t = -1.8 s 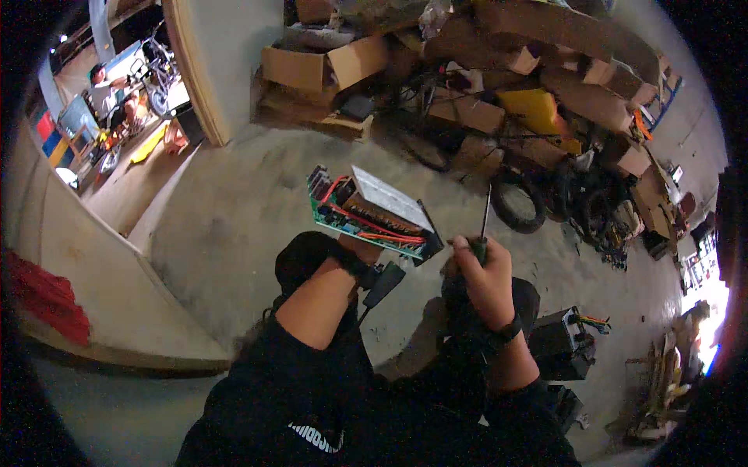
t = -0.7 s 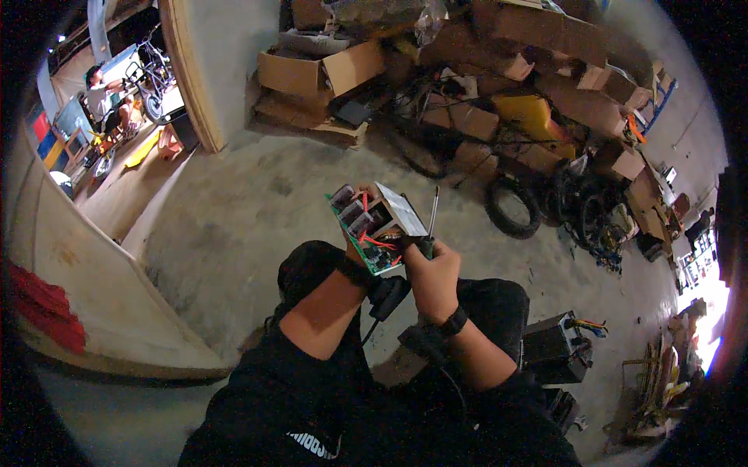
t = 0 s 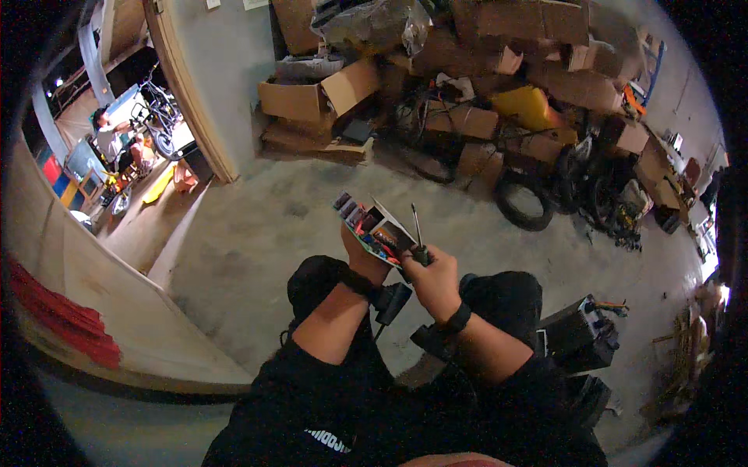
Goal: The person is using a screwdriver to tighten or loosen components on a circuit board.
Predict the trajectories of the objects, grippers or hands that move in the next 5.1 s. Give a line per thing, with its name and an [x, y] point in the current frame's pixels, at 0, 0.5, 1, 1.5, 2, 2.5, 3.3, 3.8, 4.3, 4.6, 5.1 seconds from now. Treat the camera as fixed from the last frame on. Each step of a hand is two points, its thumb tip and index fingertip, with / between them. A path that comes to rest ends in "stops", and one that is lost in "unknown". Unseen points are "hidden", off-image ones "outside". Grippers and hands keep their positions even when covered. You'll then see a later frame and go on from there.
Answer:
green-handled screwdriver: [421, 248] [469, 215] [440, 238] [431, 251] [433, 250] [429, 250] [430, 246] [429, 246] [433, 243] stops
left hand: [353, 210]/[368, 217] [384, 231]/[381, 211] [364, 216]/[377, 202] [359, 212]/[372, 196] [341, 206]/[368, 202] stops
right hand: [403, 254]/[408, 260] [453, 244]/[457, 209] [461, 247]/[464, 240] [445, 264]/[454, 252] [444, 264]/[452, 252] [440, 263]/[460, 249] [440, 267]/[460, 243] [452, 261]/[467, 245] [456, 253]/[467, 238] [454, 254]/[475, 229] [463, 244]/[474, 223]

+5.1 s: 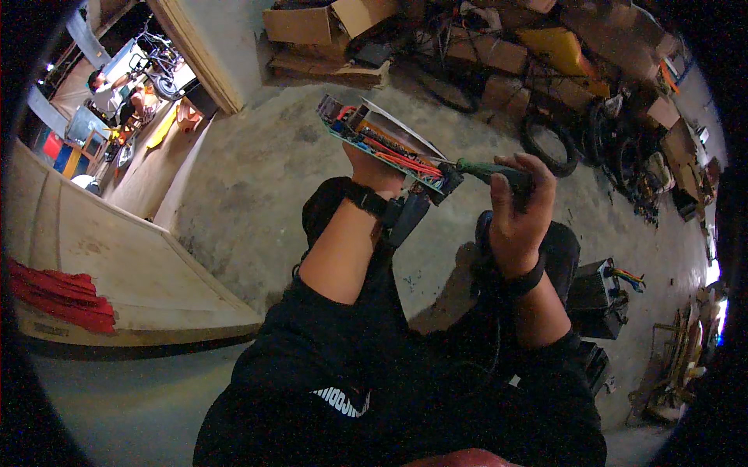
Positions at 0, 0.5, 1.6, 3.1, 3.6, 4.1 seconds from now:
right hand: [499, 177]/[513, 154] [492, 182]/[504, 163] [487, 186]/[506, 159] [492, 183]/[513, 162] [485, 186]/[511, 158] [483, 190]/[503, 166]

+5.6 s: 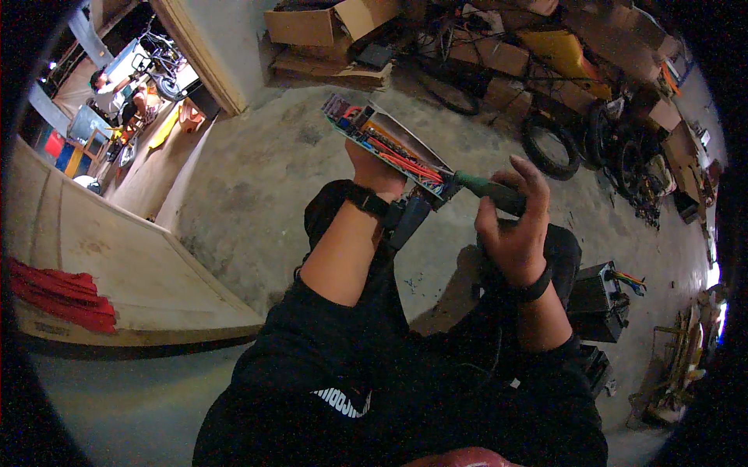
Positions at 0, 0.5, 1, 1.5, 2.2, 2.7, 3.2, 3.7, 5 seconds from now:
green circuit board with metal heat sink and red wires: [390, 148] [391, 150] [392, 147] [391, 147] [405, 154] [415, 161] [400, 150] [370, 142] [387, 141]
green-handled screwdriver: [463, 179] [467, 172] [475, 173] [516, 192] [456, 246] [457, 250] [459, 251] hidden hidden
left hand: [362, 119]/[382, 125] [360, 121]/[383, 126] [355, 123]/[383, 123] [381, 142]/[386, 120] [390, 123]/[403, 128] [396, 117]/[409, 128] [396, 131]/[408, 126] [325, 113]/[350, 100] [350, 123]/[373, 106]
right hand: [480, 197]/[511, 158] [488, 191]/[510, 157] [502, 168]/[507, 160] [544, 161]/[545, 152] [438, 181]/[430, 185] [441, 183]/[438, 190] [446, 179]/[444, 191] [434, 246]/[440, 250] [483, 172]/[494, 157]

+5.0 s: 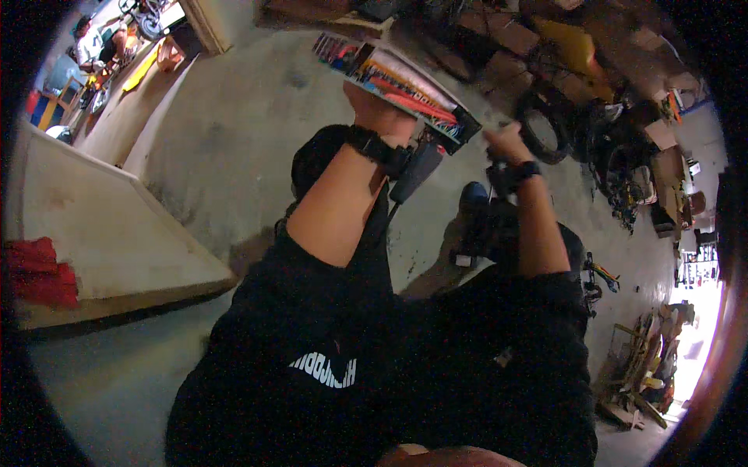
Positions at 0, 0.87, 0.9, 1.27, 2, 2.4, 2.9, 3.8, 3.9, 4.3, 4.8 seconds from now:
green circuit board with metal heat sink and red wires: [397, 90] [407, 94] [406, 93] [396, 89] [375, 85] [377, 82] [383, 82] [376, 85] [375, 84] [375, 84] [367, 84]
green-handled screwdriver: hidden [505, 108] [504, 107] [488, 116] [471, 120] [471, 124] [470, 127] [468, 131] stops
left hand: [360, 64]/[389, 51] [368, 61]/[403, 54] [367, 61]/[403, 53] [358, 62]/[388, 58] [324, 61]/[367, 52] [334, 52]/[373, 53] [350, 48]/[370, 58] [335, 53]/[369, 59] [337, 53]/[367, 59] [337, 52]/[370, 57] [330, 65]/[375, 56]
right hand: [480, 141]/[493, 128] [525, 112]/[561, 105] [522, 112]/[560, 105] [508, 123]/[526, 122] [488, 146]/[501, 125] [488, 159]/[496, 133] [493, 149]/[497, 131] [476, 158]/[486, 127] [477, 152]/[489, 117] [478, 160]/[482, 134] [472, 161]/[478, 129]

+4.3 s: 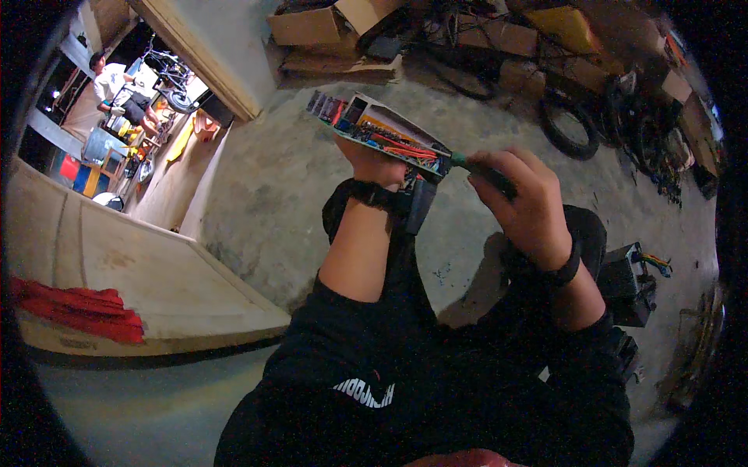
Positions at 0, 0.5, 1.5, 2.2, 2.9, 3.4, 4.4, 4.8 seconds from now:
left hand: [340, 111]/[369, 109] [339, 124]/[378, 104] [339, 122]/[378, 103] [337, 122]/[374, 106] [330, 127]/[369, 106] [331, 127]/[370, 105] [334, 124]/[376, 102] [331, 120]/[373, 101]
right hand: [477, 183]/[474, 157] [471, 185]/[468, 154] [479, 186]/[486, 145] [481, 177]/[483, 152] [484, 177]/[488, 149] [481, 179]/[485, 153] [483, 182]/[485, 159] [484, 177]/[487, 148]

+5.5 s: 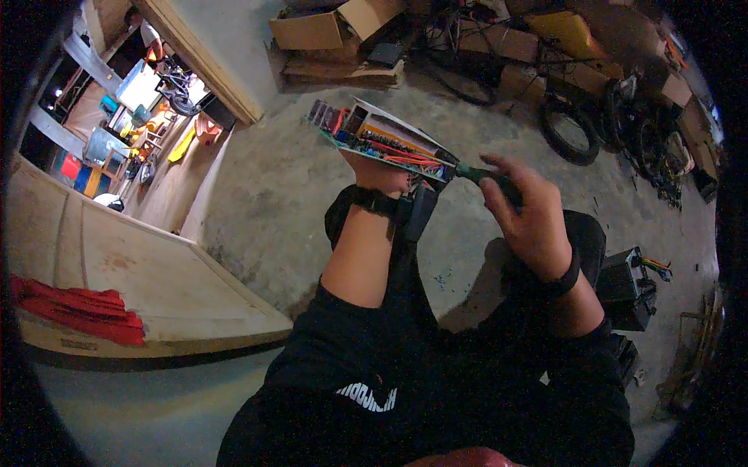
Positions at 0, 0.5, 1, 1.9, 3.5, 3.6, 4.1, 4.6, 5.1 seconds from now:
green circuit board with metal heat sink and red wires: [382, 139] [384, 140] [386, 139] [385, 141] [421, 141] [424, 141] [436, 146] stops
green-handled screwdriver: [464, 170] [465, 183] [465, 185] [466, 182] [496, 161] stops
left hand: [334, 129]/[375, 107] [344, 132]/[378, 113] [383, 147]/[389, 119] [375, 137]/[398, 119] [392, 115]/[404, 119] [398, 114]/[407, 119] [412, 115]/[418, 117] [410, 115]/[418, 120] [427, 117]/[427, 119]
right hand: [485, 188]/[486, 159] [473, 198]/[476, 180] [481, 191]/[478, 195] [474, 189]/[473, 183] [465, 158]/[476, 163] [463, 160]/[475, 165] [466, 167]/[472, 169] [461, 162]/[472, 168] [463, 157]/[474, 166]

